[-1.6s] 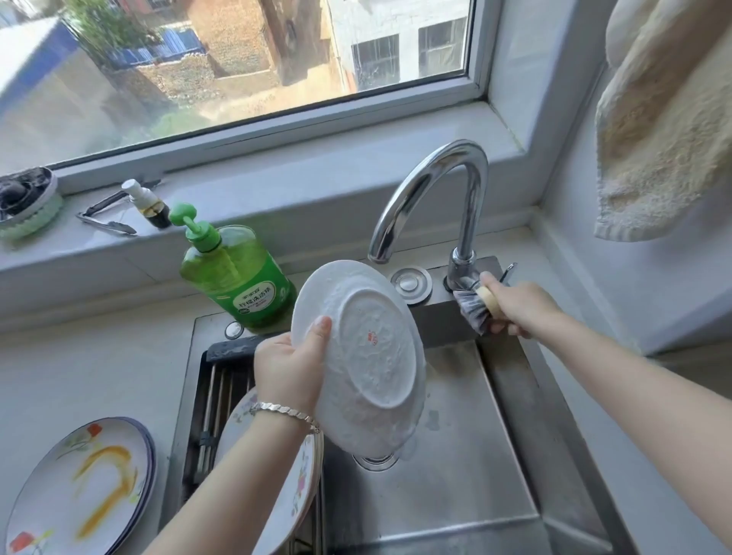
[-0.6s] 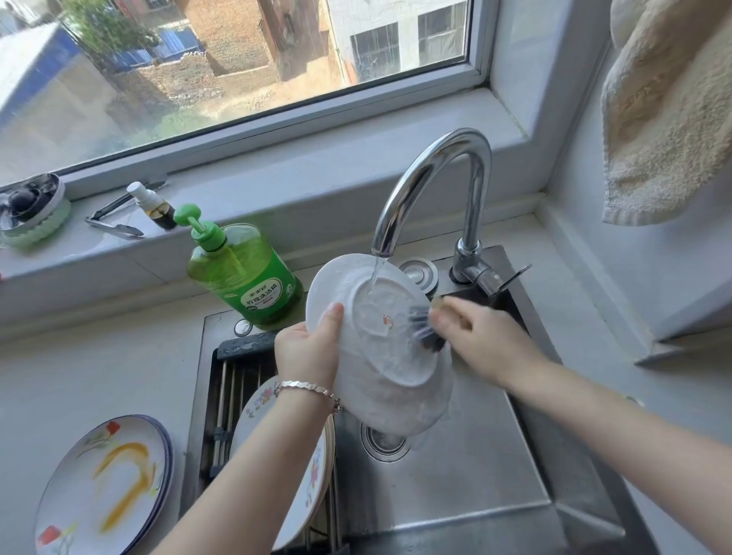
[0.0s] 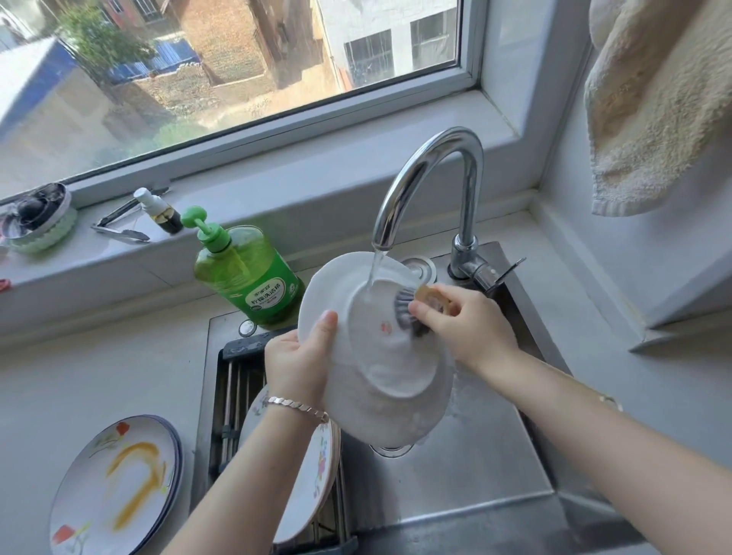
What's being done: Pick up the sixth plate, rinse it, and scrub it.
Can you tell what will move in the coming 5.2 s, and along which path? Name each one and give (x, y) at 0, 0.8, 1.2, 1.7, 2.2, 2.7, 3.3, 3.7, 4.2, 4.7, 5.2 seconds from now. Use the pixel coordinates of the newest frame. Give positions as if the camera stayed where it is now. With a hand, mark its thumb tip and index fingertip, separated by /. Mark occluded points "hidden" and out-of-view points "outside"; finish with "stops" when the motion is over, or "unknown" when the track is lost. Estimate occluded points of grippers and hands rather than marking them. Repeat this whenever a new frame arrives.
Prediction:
white plate with pink flowers: (375, 348) (366, 334) (380, 358) (383, 365) (395, 378) (381, 360) (336, 330) (331, 334) (364, 382) (374, 389) (422, 365)
long-handled dish brush: (421, 307) (409, 349) (386, 345) (372, 316) (386, 291) (352, 344) (433, 366) (410, 377) (420, 318) (444, 350) (486, 331)
left hand: (330, 311)/(340, 337) (323, 306)/(336, 344) (332, 309)/(332, 350) (318, 297)/(323, 358) (333, 309)/(330, 365) (310, 302)/(331, 344) (243, 314)/(279, 341) (238, 322)/(276, 348) (307, 325)/(302, 378) (357, 342)/(344, 382) (442, 402)/(406, 430)
right hand: (406, 302)/(417, 288) (399, 348)/(407, 331) (368, 349)/(376, 324) (355, 313)/(365, 300) (367, 277)/(380, 280) (334, 366)/(344, 326) (416, 370)/(422, 355) (395, 384)/(398, 366) (411, 299)/(416, 323) (438, 323)/(451, 356) (440, 351)/(450, 346)

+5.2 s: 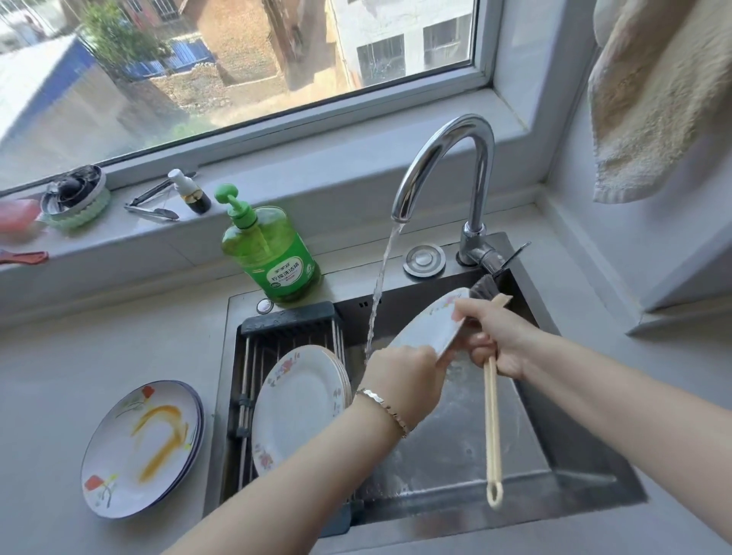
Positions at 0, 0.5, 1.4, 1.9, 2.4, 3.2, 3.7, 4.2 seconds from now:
white plate with pink flowers: (432, 330) (406, 363) (361, 339) (373, 322) (395, 338) (418, 357) (415, 312) (414, 305)
long-handled dish brush: (492, 300) (484, 293) (439, 336) (372, 401) (422, 331) (381, 308) (521, 253) (495, 257)
chrome faucet lever: (514, 256) (514, 256) (514, 256) (514, 256) (514, 256) (514, 256) (513, 248) (512, 240)
left hand: (450, 361)/(416, 387) (325, 315)/(358, 331) (296, 316)/(316, 318) (308, 309)/(334, 315) (334, 307)/(357, 319) (364, 324)/(372, 342) (386, 273)/(371, 295) (414, 272)/(399, 299)
right hand: (449, 319)/(458, 314) (480, 338)/(474, 332) (430, 337)/(425, 300) (364, 417)/(348, 367) (413, 337)/(406, 299) (374, 316)/(368, 285) (529, 246)/(532, 265) (490, 251)/(492, 263)

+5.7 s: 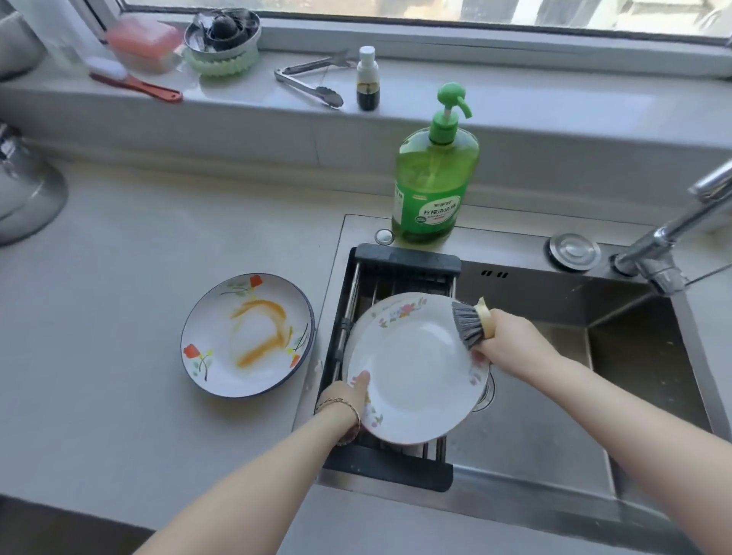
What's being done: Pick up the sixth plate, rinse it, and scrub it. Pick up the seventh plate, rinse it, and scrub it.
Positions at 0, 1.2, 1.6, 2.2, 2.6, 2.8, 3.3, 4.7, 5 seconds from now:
dark-rimmed plate with orange flowers: (247, 334) (250, 336) (244, 322) (460, 307) (585, 317) (592, 309) (598, 300) (574, 296) (577, 295)
long-handled dish brush: (476, 323) (308, 321) (319, 315) (629, 289) outside outside outside (610, 327) (612, 323)
chrome faucet lever: (707, 276) (707, 276) (707, 276) (707, 276) (713, 280) (704, 276) (713, 285) outside outside
left hand: (363, 370)/(351, 399) (196, 341)/(193, 356) (188, 298)/(169, 309) (396, 260)/(410, 300) (538, 248)/(521, 285) (549, 241)/(531, 278) (558, 230)/(538, 267) (535, 229)/(530, 278) (533, 228)/(532, 278)
right hand: (481, 340)/(483, 336) (312, 348)/(308, 349) (317, 344)/(316, 344) (597, 313)/(594, 316) (713, 252)/(710, 274) (712, 252)/(703, 272) (723, 273)/(726, 286) (615, 336)/(597, 292) (615, 337)/(600, 292)

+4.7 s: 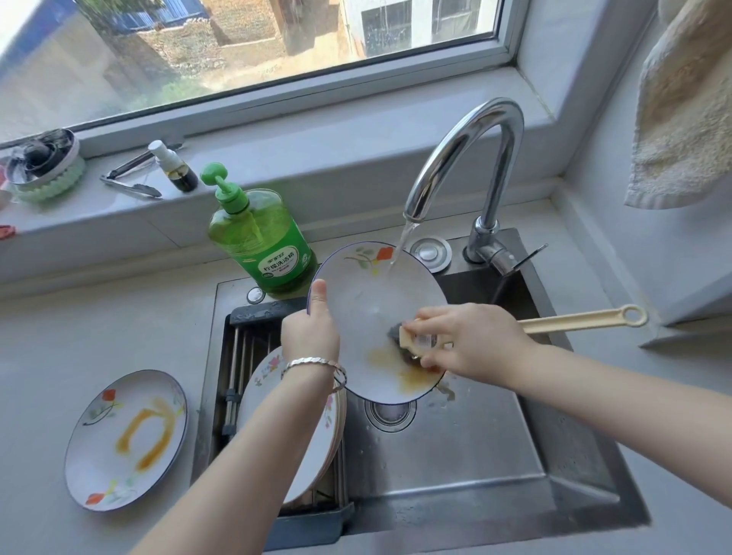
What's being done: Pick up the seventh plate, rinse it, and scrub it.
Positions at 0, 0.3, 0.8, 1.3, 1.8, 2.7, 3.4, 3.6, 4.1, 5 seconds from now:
dark-rimmed plate with orange flowers: (377, 322) (380, 320) (374, 323) (391, 359) (393, 360) (279, 305) (274, 250) (277, 253) (307, 290) (405, 425)
long-handled dish brush: (412, 342) (408, 340) (413, 363) (522, 262) (501, 275) (377, 263) (360, 195) (360, 200) (397, 237) (392, 370)
left hand: (313, 275)/(323, 322) (312, 274)/(325, 321) (310, 275)/(315, 324) (330, 310)/(342, 355) (356, 307)/(350, 341) (204, 294)/(216, 319) (227, 163)/(232, 178) (230, 170)/(237, 183) (215, 226)/(219, 252) (304, 367)/(329, 408)
right hand: (416, 350)/(396, 311) (411, 353)/(395, 312) (418, 381)/(398, 340) (531, 253)/(525, 279) (475, 294)/(486, 299) (338, 310)/(348, 301) (338, 250)/(348, 236) (338, 253)/(348, 242) (370, 290)/(376, 284) (385, 373)/(374, 330)

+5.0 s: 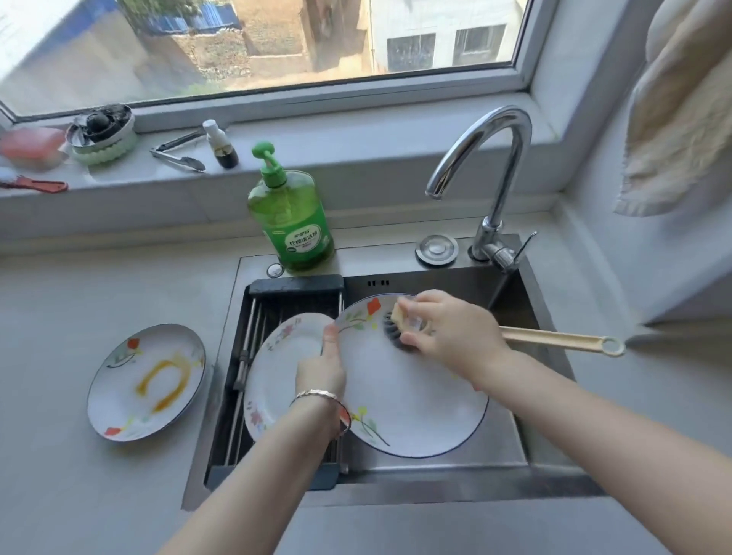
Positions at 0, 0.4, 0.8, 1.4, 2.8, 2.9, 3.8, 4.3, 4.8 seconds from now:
dark-rimmed plate with orange flowers: (408, 375) (394, 359) (397, 355) (413, 358) (377, 327) (374, 328) (427, 367) (430, 352) (411, 379)
long-handled dish brush: (403, 325) (415, 334) (396, 367) (398, 294) (411, 363) (414, 357) (505, 321) (522, 322) (427, 335)
left hand: (326, 316)/(343, 358) (322, 302)/(333, 339) (330, 295)/(337, 337) (330, 305)/(337, 332) (306, 270)/(310, 324) (303, 274)/(312, 326) (356, 325)/(364, 349) (424, 396)/(419, 394) (432, 362)/(413, 366)
right hand: (397, 326)/(390, 291) (408, 344)/(404, 308) (391, 376)/(386, 342) (398, 305)/(390, 271) (409, 372)/(394, 334) (411, 369)/(397, 331) (478, 360)/(477, 353) (480, 352)/(498, 346) (421, 342)/(432, 290)

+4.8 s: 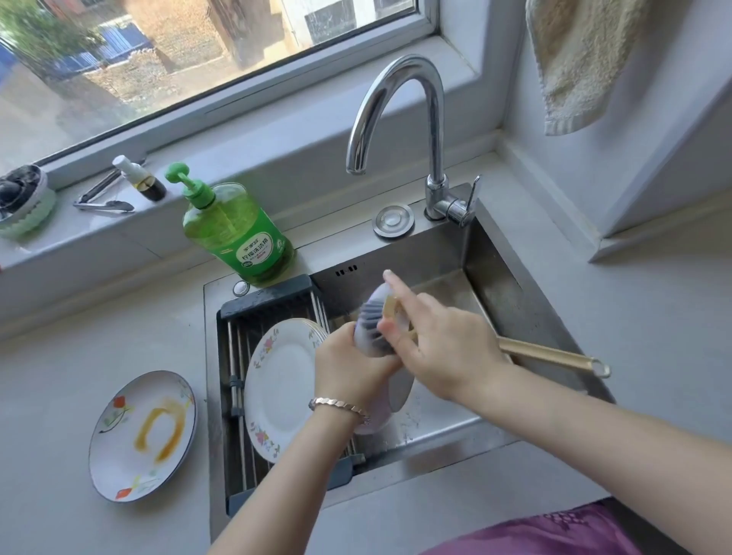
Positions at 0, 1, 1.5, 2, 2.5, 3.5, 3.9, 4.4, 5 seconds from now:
dark-rimmed plate with orange flowers: (384, 360) (360, 330) (362, 306) (378, 344) (369, 326) (344, 310) (325, 306) (323, 314) (355, 333)
long-handled dish brush: (384, 315) (428, 288) (455, 279) (432, 253) (406, 255) (409, 252) (408, 287) (358, 350) (363, 323)
left hand: (401, 338)/(383, 347) (366, 338)/(337, 318) (359, 322)/(340, 307) (365, 327)/(349, 320) (378, 304)/(362, 315) (327, 293)/(323, 304) (273, 281)/(287, 287) (278, 290)/(287, 304) (326, 298)/(328, 314)
right hand: (376, 324)/(380, 267) (421, 273)/(421, 294) (416, 289)/(435, 299) (397, 312)/(404, 240) (398, 238)/(404, 211) (405, 233)/(408, 250) (400, 268)/(403, 258) (340, 360)/(339, 325) (348, 322)/(351, 298)

